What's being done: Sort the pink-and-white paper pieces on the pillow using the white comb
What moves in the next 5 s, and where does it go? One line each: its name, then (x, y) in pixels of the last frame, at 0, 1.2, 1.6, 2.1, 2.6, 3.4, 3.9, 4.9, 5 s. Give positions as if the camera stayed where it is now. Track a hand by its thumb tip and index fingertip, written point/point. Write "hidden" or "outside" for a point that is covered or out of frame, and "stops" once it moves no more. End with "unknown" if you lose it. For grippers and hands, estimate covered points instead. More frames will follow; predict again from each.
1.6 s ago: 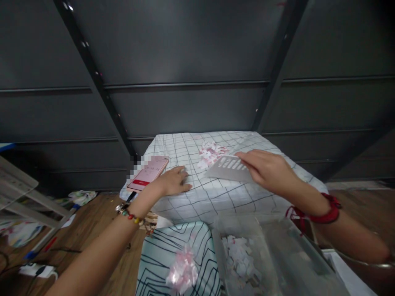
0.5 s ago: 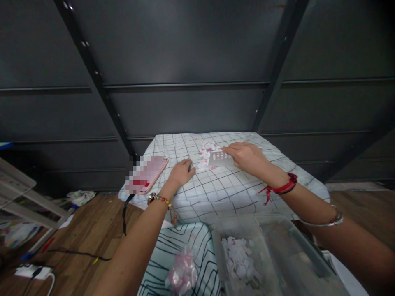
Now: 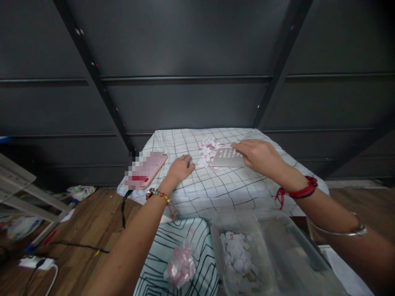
white slotted plastic comb: (228, 157) (237, 159) (233, 155) (233, 160) (222, 166) (223, 173) (223, 168) (216, 187) (223, 172)
left hand: (192, 165)/(193, 161) (193, 165)/(193, 160) (193, 164)/(193, 160) (193, 164)/(193, 160) (193, 164)/(193, 160) (191, 162)/(193, 160) (188, 177)/(188, 168) stops
right hand: (244, 152)/(230, 150) (255, 153)/(240, 150) (249, 150)/(237, 147) (250, 156)/(237, 152) (238, 161)/(225, 158) (243, 169)/(229, 165) (241, 167)/(229, 162) (237, 179)/(223, 179) (240, 167)/(227, 163)

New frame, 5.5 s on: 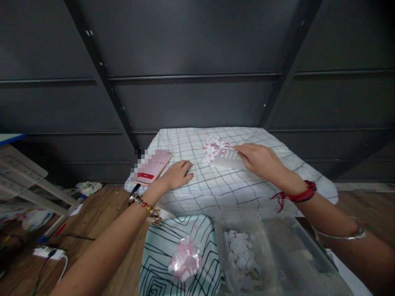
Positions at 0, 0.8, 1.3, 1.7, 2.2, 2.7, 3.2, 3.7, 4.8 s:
white slotted plastic comb: (228, 159) (230, 159) (231, 160) (249, 177) (236, 157) (225, 157) stops
left hand: (192, 174)/(193, 167) (196, 165)/(194, 160) stops
right hand: (241, 153)/(232, 150) (249, 153)/(234, 152) (245, 154)/(230, 153) (261, 163)/(247, 165) (251, 150)/(238, 147) (239, 149)/(224, 147) stops

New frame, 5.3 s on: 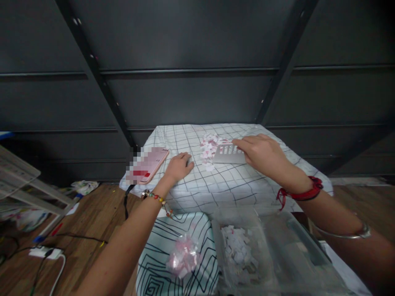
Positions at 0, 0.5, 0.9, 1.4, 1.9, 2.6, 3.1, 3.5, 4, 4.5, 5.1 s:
white slotted plastic comb: (229, 154) (228, 158) (235, 162) (235, 156) (226, 159) (230, 157) (230, 160) (225, 160) (228, 161) (231, 159) (222, 162)
right hand: (246, 149)/(234, 148) (246, 151)/(232, 149) (252, 156)/(238, 153) (253, 152)/(239, 148) (244, 155)/(229, 152) (247, 151)/(233, 149) (248, 154)/(234, 152) (240, 155)/(226, 153) (243, 155)/(229, 152) (247, 154)/(234, 152) (237, 156)/(225, 156)

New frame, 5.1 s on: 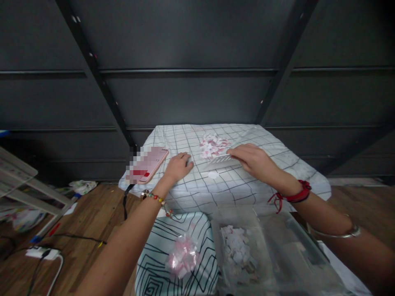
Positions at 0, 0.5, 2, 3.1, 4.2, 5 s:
white slotted plastic comb: (222, 162) (226, 160) (229, 154) (221, 153) (219, 153) (212, 154)
right hand: (237, 155)/(225, 155) (241, 154)/(228, 155) (245, 148)/(232, 146) (237, 147)/(225, 146) (232, 147)/(221, 145) (226, 148)/(214, 147)

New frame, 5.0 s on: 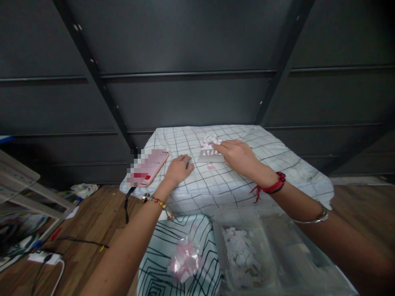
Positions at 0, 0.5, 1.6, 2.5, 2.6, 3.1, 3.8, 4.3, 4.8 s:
white slotted plastic comb: (212, 156) (219, 156) (215, 155) (216, 152) (215, 154) (219, 158) stops
right hand: (225, 150)/(213, 149) (235, 151)/(221, 149) (230, 148)/(219, 148) (230, 147)/(220, 147) (230, 148)/(220, 148) (236, 154)/(223, 152) (241, 154)/(228, 153) (238, 152)/(227, 151) (235, 152)/(223, 151)

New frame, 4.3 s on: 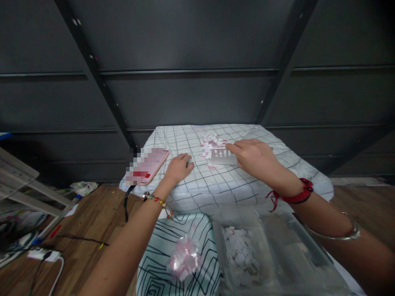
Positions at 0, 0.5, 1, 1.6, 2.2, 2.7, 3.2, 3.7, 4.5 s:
white slotted plastic comb: (223, 156) (221, 157) (222, 158) (222, 158) (223, 156) (224, 154) (227, 155) (232, 152) (221, 156)
right hand: (239, 151)/(228, 151) (237, 151)/(224, 150) (238, 152)/(225, 152) (238, 151)/(222, 151) (241, 150)/(223, 146) (240, 148)/(225, 144) (244, 149)/(231, 147) (248, 147)/(236, 146) (238, 151)/(223, 147)

